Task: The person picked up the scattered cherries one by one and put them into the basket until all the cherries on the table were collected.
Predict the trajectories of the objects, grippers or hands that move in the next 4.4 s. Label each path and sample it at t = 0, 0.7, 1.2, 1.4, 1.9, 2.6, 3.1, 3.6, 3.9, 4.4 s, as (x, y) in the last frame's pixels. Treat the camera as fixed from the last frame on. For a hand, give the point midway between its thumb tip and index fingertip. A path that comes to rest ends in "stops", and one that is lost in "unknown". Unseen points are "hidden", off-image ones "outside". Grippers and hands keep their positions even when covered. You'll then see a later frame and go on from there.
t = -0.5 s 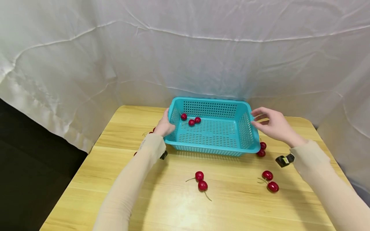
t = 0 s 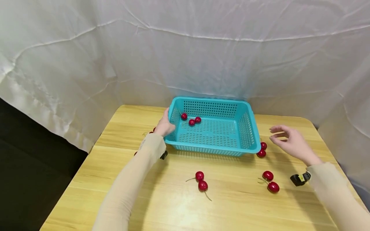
red cherry: (261, 153) (261, 153) (261, 153) (261, 154) (266, 157) (273, 162) (276, 161) (279, 154) (281, 147) (277, 132)
right hand: (271, 134) (261, 152) (261, 155) (261, 156) (262, 160) (268, 165) (270, 164) (274, 157) (275, 149) (271, 134)

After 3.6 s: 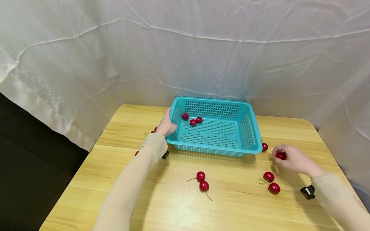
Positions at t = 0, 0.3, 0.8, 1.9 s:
red cherry: (281, 155) (283, 148) (280, 133) (234, 107)
right hand: (275, 158) (276, 150) (273, 135) (229, 109)

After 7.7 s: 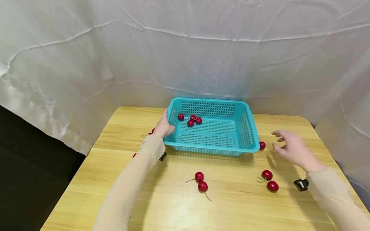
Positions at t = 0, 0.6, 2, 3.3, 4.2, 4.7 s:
red cherry: (262, 145) (262, 145) (263, 149) (281, 132) (260, 111) (241, 103)
right hand: (273, 140) (264, 141) (259, 152) (275, 134) (255, 113) (237, 104)

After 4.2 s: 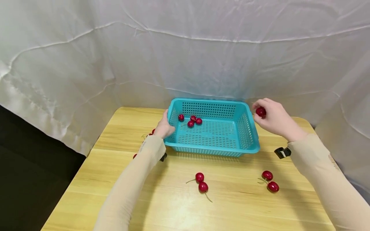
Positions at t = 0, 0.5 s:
red cherry: (261, 112) (242, 104)
right hand: (255, 113) (237, 105)

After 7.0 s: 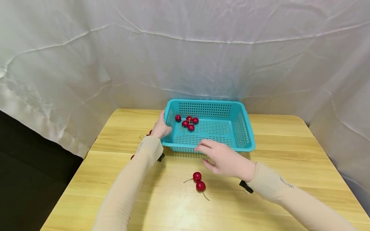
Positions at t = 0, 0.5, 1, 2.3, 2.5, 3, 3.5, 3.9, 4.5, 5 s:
red cherry: (201, 186) (201, 186) (199, 189) hidden hidden (206, 191) (206, 184) (206, 178) (207, 167) (207, 145)
right hand: (199, 157) (195, 180) (197, 189) (200, 193) (200, 193) (202, 193) (204, 191) (206, 187) (205, 172) (202, 149)

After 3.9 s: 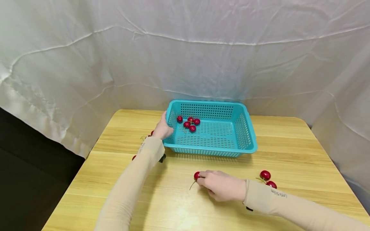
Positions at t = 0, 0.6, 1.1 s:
red cherry: (208, 179) (208, 169) (208, 146)
right hand: (207, 188) (207, 173) (204, 150)

